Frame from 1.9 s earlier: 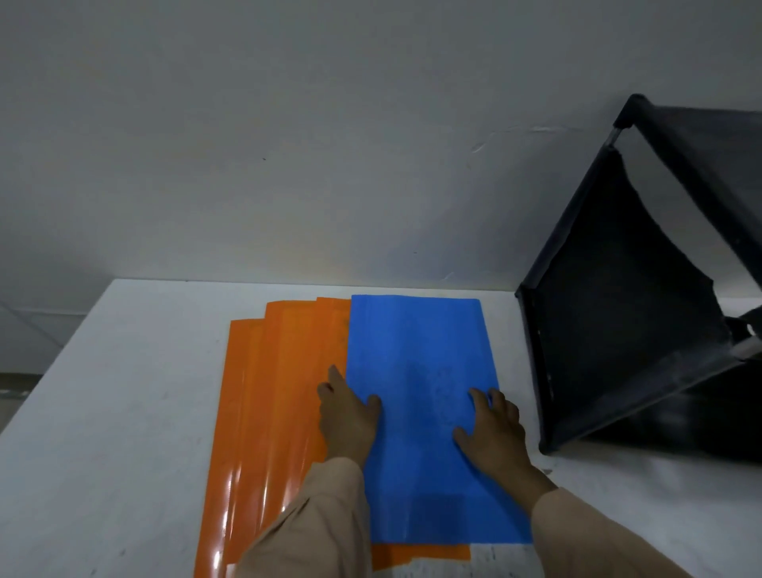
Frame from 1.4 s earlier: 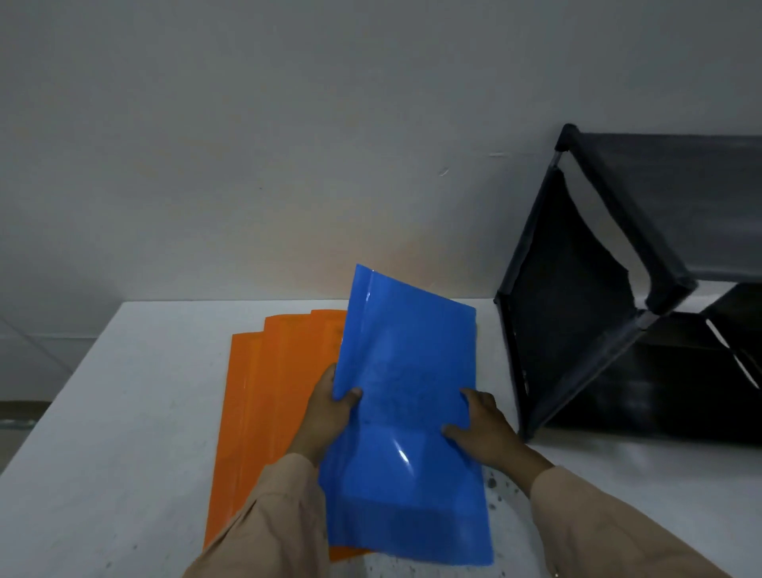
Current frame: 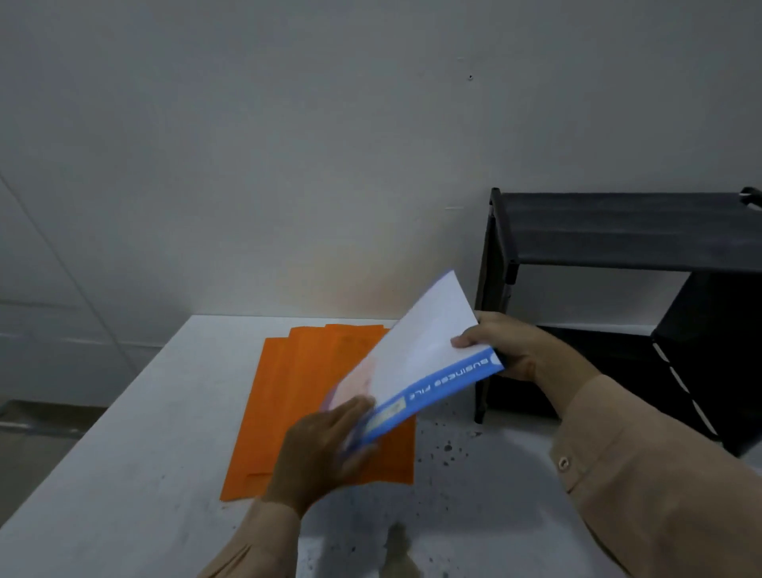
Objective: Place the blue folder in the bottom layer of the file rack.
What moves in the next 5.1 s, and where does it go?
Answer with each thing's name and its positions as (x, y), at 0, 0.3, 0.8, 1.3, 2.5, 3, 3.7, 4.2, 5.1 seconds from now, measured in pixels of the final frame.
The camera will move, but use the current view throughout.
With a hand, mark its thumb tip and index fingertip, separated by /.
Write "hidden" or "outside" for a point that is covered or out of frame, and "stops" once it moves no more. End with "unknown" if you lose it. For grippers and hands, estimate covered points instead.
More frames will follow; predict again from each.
blue folder: (411, 367) (465, 399) (579, 434) (641, 437) (633, 380) (605, 378) (601, 359) (597, 356) (600, 368)
left hand: (375, 435)/(370, 403) (375, 420)/(376, 425) (457, 435)/(467, 444) (511, 431)/(515, 427) (527, 389)/(526, 379) (575, 439)/(558, 409) (530, 442)/(548, 417) (529, 397)/(546, 376) (514, 451)/(512, 464)
right hand: (451, 345)/(442, 334) (515, 372)/(500, 349) (671, 412)/(657, 389) (750, 455)/(755, 451) (709, 392)/(708, 381) (692, 379)/(687, 366) (677, 411)/(649, 410) (645, 406)/(625, 377) (605, 447)/(601, 449)

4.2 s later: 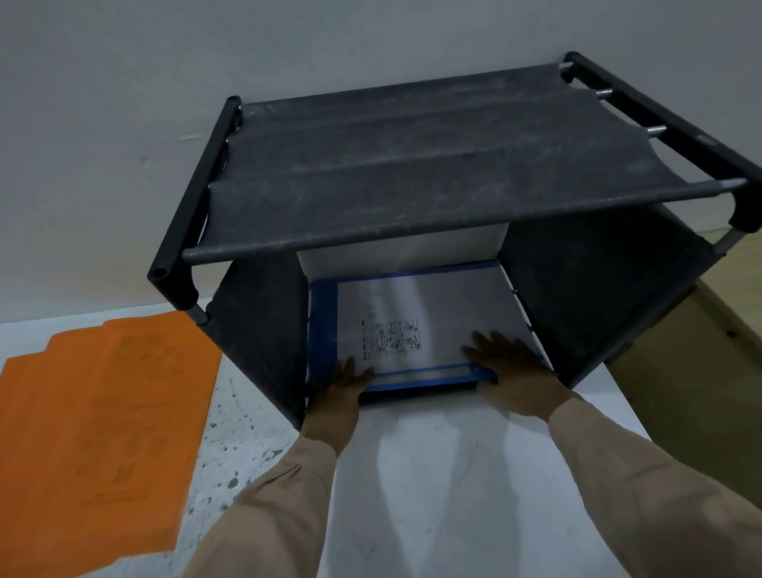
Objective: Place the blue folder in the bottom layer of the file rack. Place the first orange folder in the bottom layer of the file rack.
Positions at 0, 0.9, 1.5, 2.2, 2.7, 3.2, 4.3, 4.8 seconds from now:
blue folder: (419, 328) (418, 345) stops
orange folder: (129, 429) (129, 429) (129, 429) (145, 415) (134, 425) (120, 444) (5, 484) (115, 485)
left hand: (347, 388)/(372, 354) (291, 489)/(301, 496) (108, 515)/(116, 509) (96, 442)/(44, 414) (64, 431)/(70, 401) (35, 441)/(51, 404) outside outside/(63, 504)
right hand: (477, 375)/(462, 339) (406, 458)/(411, 451) (210, 484)/(213, 452) (144, 444)/(142, 414) (110, 412)/(138, 383) (117, 346)/(157, 280) (85, 349)/(108, 341) (147, 412)/(107, 371)

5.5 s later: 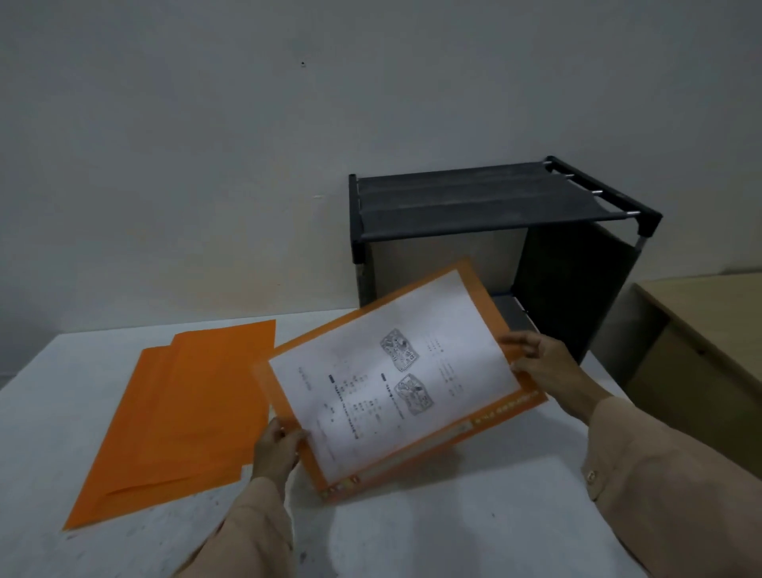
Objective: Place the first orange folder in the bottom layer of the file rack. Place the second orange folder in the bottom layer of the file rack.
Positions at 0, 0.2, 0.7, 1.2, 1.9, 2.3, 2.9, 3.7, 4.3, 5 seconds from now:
orange folder: (395, 379) (430, 375) (477, 358) (474, 367) (465, 345) (463, 331) (461, 327) (454, 336) stops
left hand: (305, 432)/(307, 421) (338, 411)/(340, 405) (388, 398)/(400, 380) (402, 400)/(393, 395) (404, 379)/(396, 378) (406, 362)/(397, 367) (402, 368)/(401, 373) (390, 391)/(387, 397) (271, 408)/(266, 417) (182, 407)/(149, 402)
right hand: (516, 368)/(496, 339) (542, 370)/(532, 351) (574, 362)/(567, 350) (561, 365)/(561, 364) (549, 375)/(555, 373) (546, 364)/(547, 361) (541, 359)/(549, 356) (497, 364)/(502, 369) (344, 414)/(353, 412) (240, 399)/(238, 381)

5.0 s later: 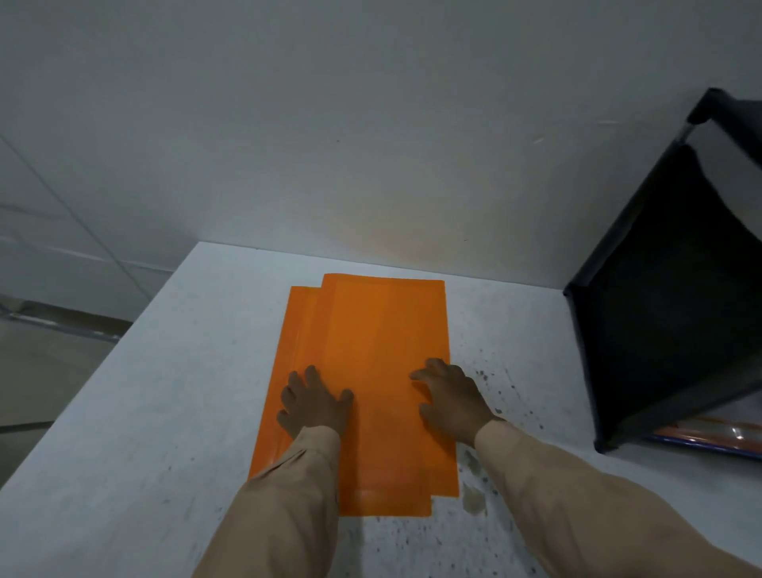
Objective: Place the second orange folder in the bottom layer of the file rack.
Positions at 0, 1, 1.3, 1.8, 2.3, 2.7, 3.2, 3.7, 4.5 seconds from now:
orange folder: (383, 381) (431, 369) (441, 381) (570, 412) (722, 479) (750, 461) outside outside outside
left hand: (347, 386)/(307, 366) (370, 365)/(382, 334) (396, 386)/(405, 344) (504, 492)/(473, 441) (621, 557)/(498, 447) (531, 450)/(506, 429) (522, 447)/(549, 472) (604, 421)/(639, 473) (711, 552)/(724, 561)
right hand: (420, 398)/(411, 367) (474, 305)/(467, 302) (606, 242)/(527, 275) (673, 376)/(640, 337) outside outside outside outside outside

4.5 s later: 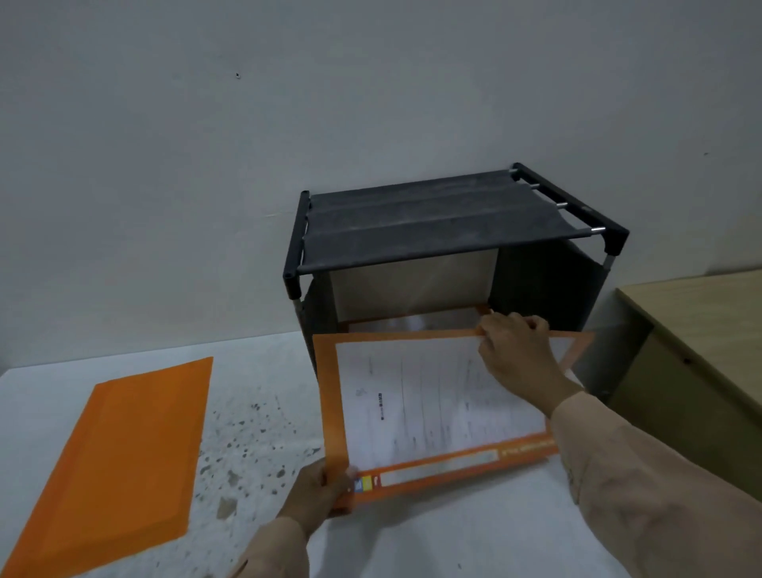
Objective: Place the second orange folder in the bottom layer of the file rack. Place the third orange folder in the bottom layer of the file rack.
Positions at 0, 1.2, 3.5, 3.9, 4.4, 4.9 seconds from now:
orange folder: (441, 408) (429, 354) (428, 348) (421, 356) stops
left hand: (355, 467)/(356, 468) (382, 399)/(366, 396) (361, 407)/(361, 417) (312, 440)/(305, 449) (190, 453)/(174, 443) (117, 465)/(87, 460)
right hand: (485, 333)/(477, 337) (456, 315)/(449, 307) (463, 409)/(455, 387) (408, 451)/(406, 441) (271, 471)/(275, 458) (195, 451)/(198, 421)

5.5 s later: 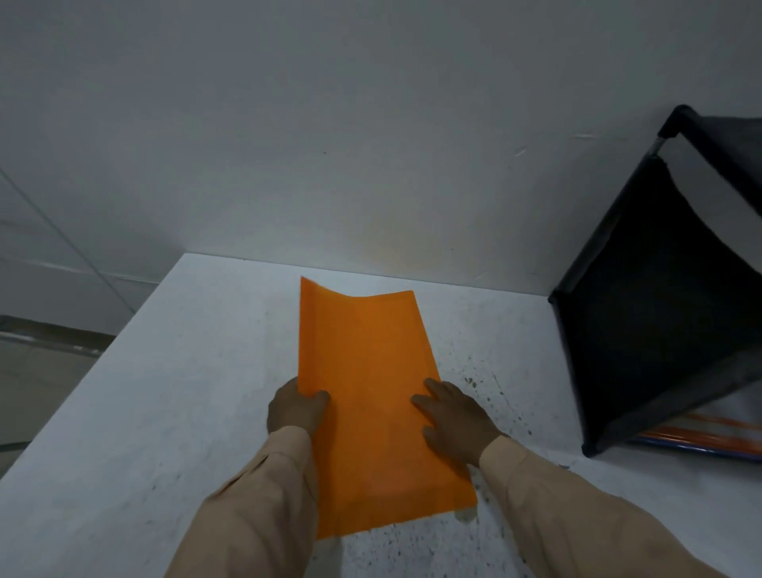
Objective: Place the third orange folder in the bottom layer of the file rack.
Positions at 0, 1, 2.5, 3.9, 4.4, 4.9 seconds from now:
orange folder: (375, 403) (538, 410) outside (760, 430) outside (747, 380)
left hand: (323, 388)/(310, 382) (493, 489)/(469, 444) (628, 494)/(623, 483) (661, 464)/(628, 439) (677, 434)/(641, 420) (695, 415)/(650, 398)
right hand: (421, 423)/(411, 391) (619, 345)/(587, 325) outside outside outside outside

